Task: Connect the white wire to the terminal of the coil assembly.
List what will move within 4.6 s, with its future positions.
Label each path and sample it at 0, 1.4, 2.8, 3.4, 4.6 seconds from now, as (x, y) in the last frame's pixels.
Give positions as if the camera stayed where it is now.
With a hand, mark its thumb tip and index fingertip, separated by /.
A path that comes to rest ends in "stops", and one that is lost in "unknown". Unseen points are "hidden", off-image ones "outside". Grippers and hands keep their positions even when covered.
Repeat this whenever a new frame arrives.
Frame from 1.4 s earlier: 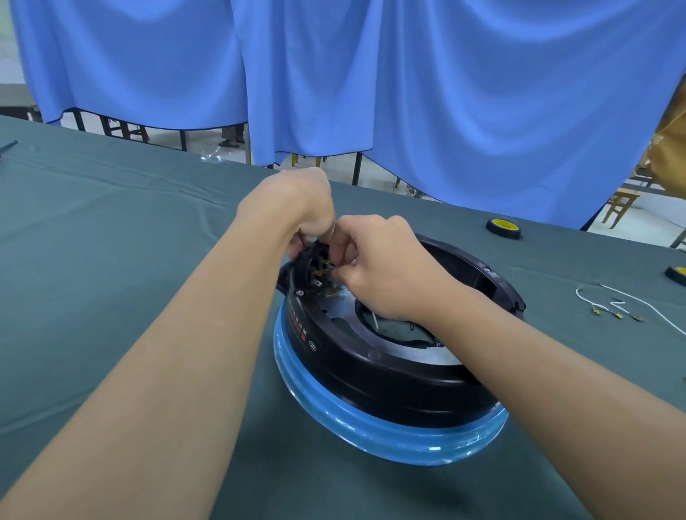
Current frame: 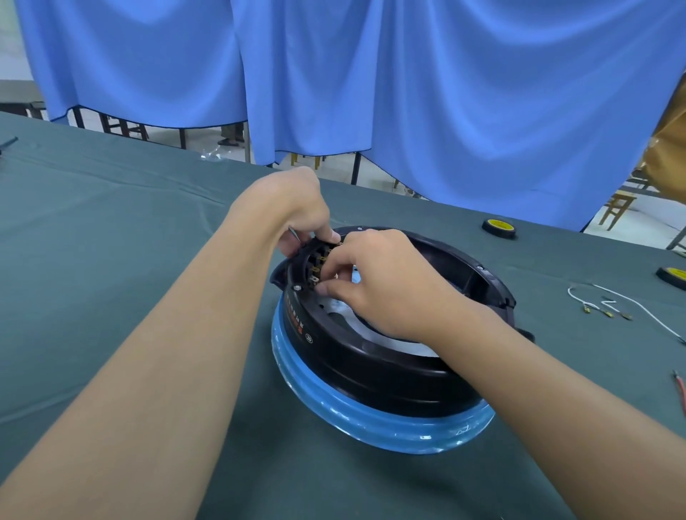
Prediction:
left hand: (333, 241)/(321, 238) (335, 241)/(316, 244) (324, 244)/(315, 244) (299, 251)/(308, 287) (300, 262)/(300, 283)
right hand: (311, 283)/(317, 287) (316, 276)/(334, 285) (332, 281)/(338, 289) (324, 271)/(328, 279) (323, 275)/(335, 288)

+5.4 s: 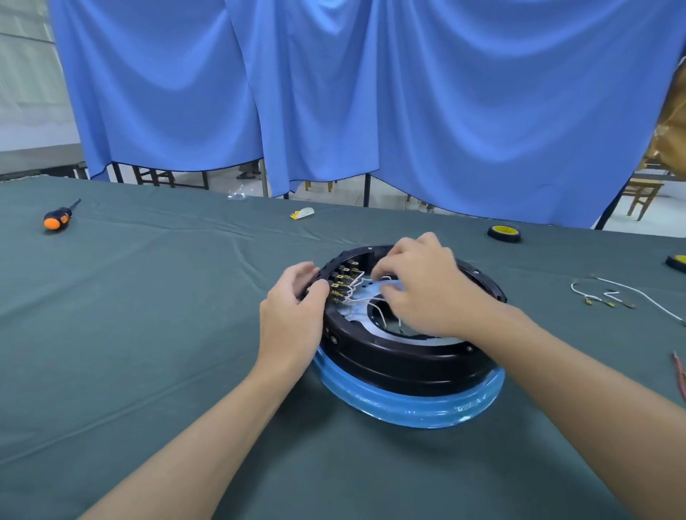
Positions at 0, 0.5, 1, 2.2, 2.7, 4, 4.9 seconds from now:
short curved white wire: (579, 293) (579, 293) (579, 293) (523, 270) (503, 252) (395, 284) (396, 281)
left hand: (321, 281)/(326, 262) (324, 275)/(344, 257) (544, 298)/(510, 284) (558, 275)/(541, 282) (514, 246)/(516, 259) (340, 260)/(343, 243) (335, 261)/(345, 245)
right hand: (386, 275)/(369, 277) (527, 305)/(517, 304) (552, 308)/(566, 317) (536, 277)/(518, 270) (522, 259)/(505, 251) (371, 271)/(370, 272) (371, 267)/(368, 267)

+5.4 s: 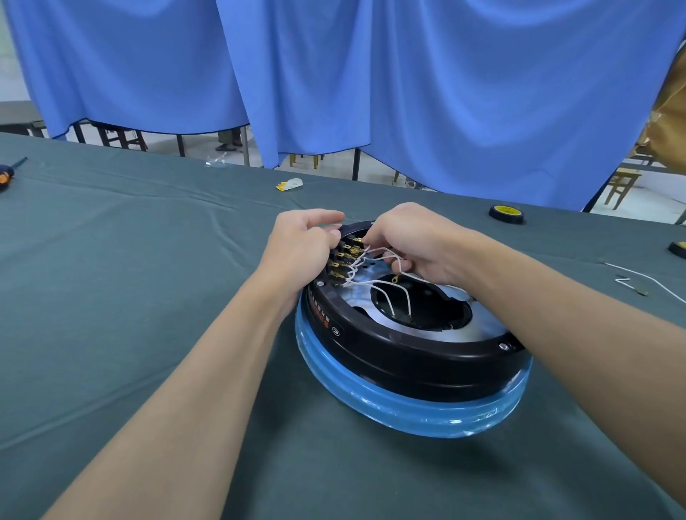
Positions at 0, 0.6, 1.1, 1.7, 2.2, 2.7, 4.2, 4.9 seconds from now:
short curved white wire: (397, 259) (394, 276) (394, 277) (393, 276) (393, 278) (392, 279) hidden (391, 253)
left hand: (331, 236)/(345, 217) (332, 236)/(338, 212) (332, 237)/(339, 217) (331, 237)/(339, 213) (333, 237)/(341, 215) (334, 236)/(340, 216) (335, 235)/(334, 224) (355, 237)/(338, 247)
right hand: (369, 243)/(368, 242) (371, 241)/(373, 251) (366, 231)/(366, 237) (349, 249)/(344, 249) (355, 248)/(349, 251) (354, 241)/(349, 251) (348, 244)/(347, 242) (470, 240)/(462, 253)

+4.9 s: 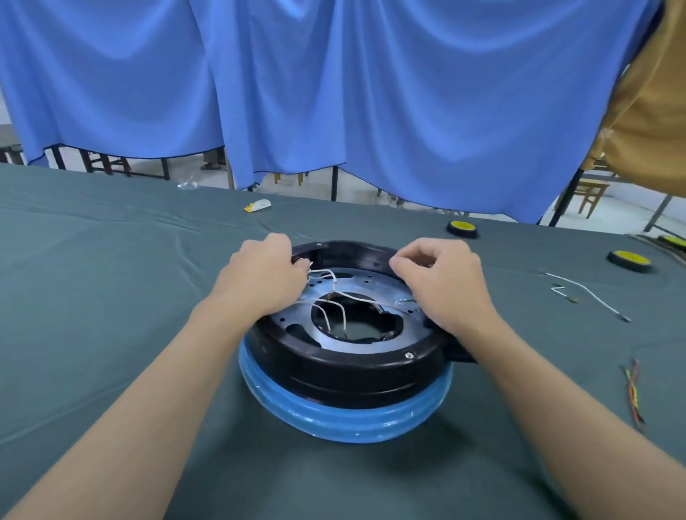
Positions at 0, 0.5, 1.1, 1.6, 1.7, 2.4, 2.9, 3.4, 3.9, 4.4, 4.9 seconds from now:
long white wire: (585, 288) (585, 288) (528, 286) (486, 232) (470, 229) (481, 244) (434, 204) (416, 263) (381, 286) (363, 295) (293, 277)
left hand: (301, 258)/(287, 267) (487, 273)/(461, 287) (491, 309)/(466, 294) (503, 289)/(477, 282) (508, 283)/(480, 276) (512, 249)/(494, 242) (432, 200)/(434, 204) (337, 216)/(346, 200) (275, 264)/(288, 261) (271, 263)/(282, 265) (266, 265)/(279, 262)
right hand: (400, 258)/(392, 270) (514, 254)/(505, 269) (580, 305)/(572, 302) (510, 258)/(513, 243) (494, 252)/(496, 233) (489, 239)/(495, 225) (460, 188)/(449, 209) (362, 223)/(356, 226) (296, 272)/(316, 256) (316, 243)/(318, 255) (292, 269)/(297, 277)

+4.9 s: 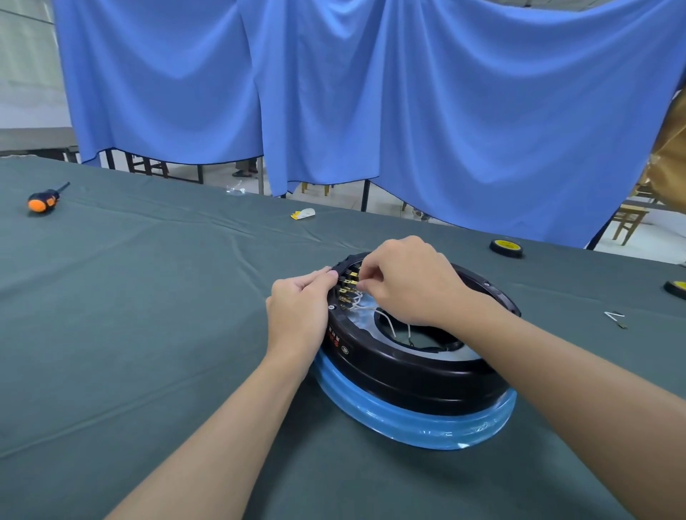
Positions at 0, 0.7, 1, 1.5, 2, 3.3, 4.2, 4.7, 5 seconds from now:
long white wire: (358, 284) (353, 285) (425, 335) (428, 337) (428, 330) stops
short bent white wire: (614, 317) (614, 317) (614, 317) (614, 317) (614, 317) (594, 310) (513, 287) (507, 262) (487, 265)
left hand: (332, 271)/(342, 268) (335, 271)/(346, 283) (333, 269)/(350, 269) (330, 274)/(339, 293) (344, 261)/(356, 250) (550, 335)/(526, 304) (517, 274)/(517, 279) (512, 266)/(517, 271) (373, 231)/(386, 238)
right hand: (357, 276)/(360, 285) (358, 280)/(357, 290) (355, 280)/(354, 290) (352, 277)/(352, 286) (445, 256)/(438, 268) (592, 323)/(602, 332) (532, 277)/(523, 252) (510, 255)/(509, 258) (488, 266)/(486, 267)

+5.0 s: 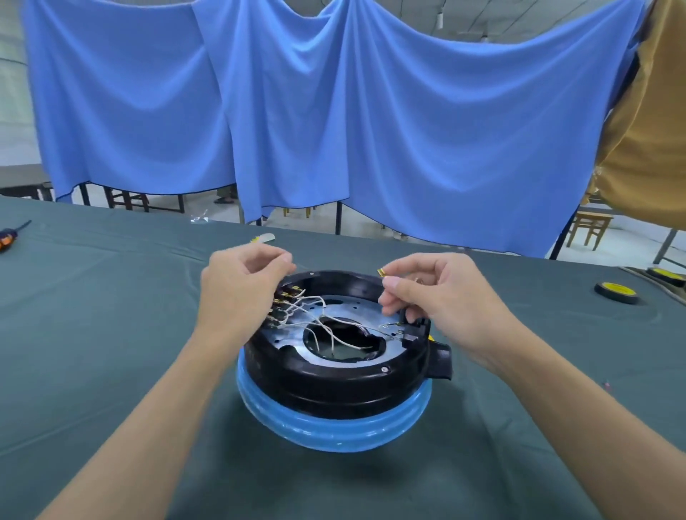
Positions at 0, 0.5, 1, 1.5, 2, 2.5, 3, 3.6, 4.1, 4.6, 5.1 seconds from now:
round black and blue coil assembly: (336, 360) (335, 362) (339, 361) (340, 362) (339, 362) (340, 362) (340, 361) (337, 359) (337, 352) (327, 346) (321, 345)
short bent white wire: (388, 279) (307, 287) (278, 309) (277, 310) (295, 303) (297, 300) (292, 300) (289, 307) stops
left hand: (288, 254)/(296, 260) (259, 287)/(273, 279) (259, 300)/(274, 290) (257, 301)/(274, 290) (258, 302)/(278, 296) (254, 302)/(271, 288) (253, 303)/(274, 293) (256, 297)/(263, 278) (320, 302)/(329, 298) (437, 337)/(424, 323) (438, 366)/(427, 329)
right hand: (386, 280)/(383, 282) (288, 298)/(289, 308) (284, 309)/(284, 315) (283, 308)/(280, 315) (278, 310)/(276, 318) (277, 305)/(274, 315) (273, 304)/(272, 314) (384, 291)/(374, 291) (403, 298)/(391, 293) (482, 331)/(471, 329) (593, 378)/(592, 372)

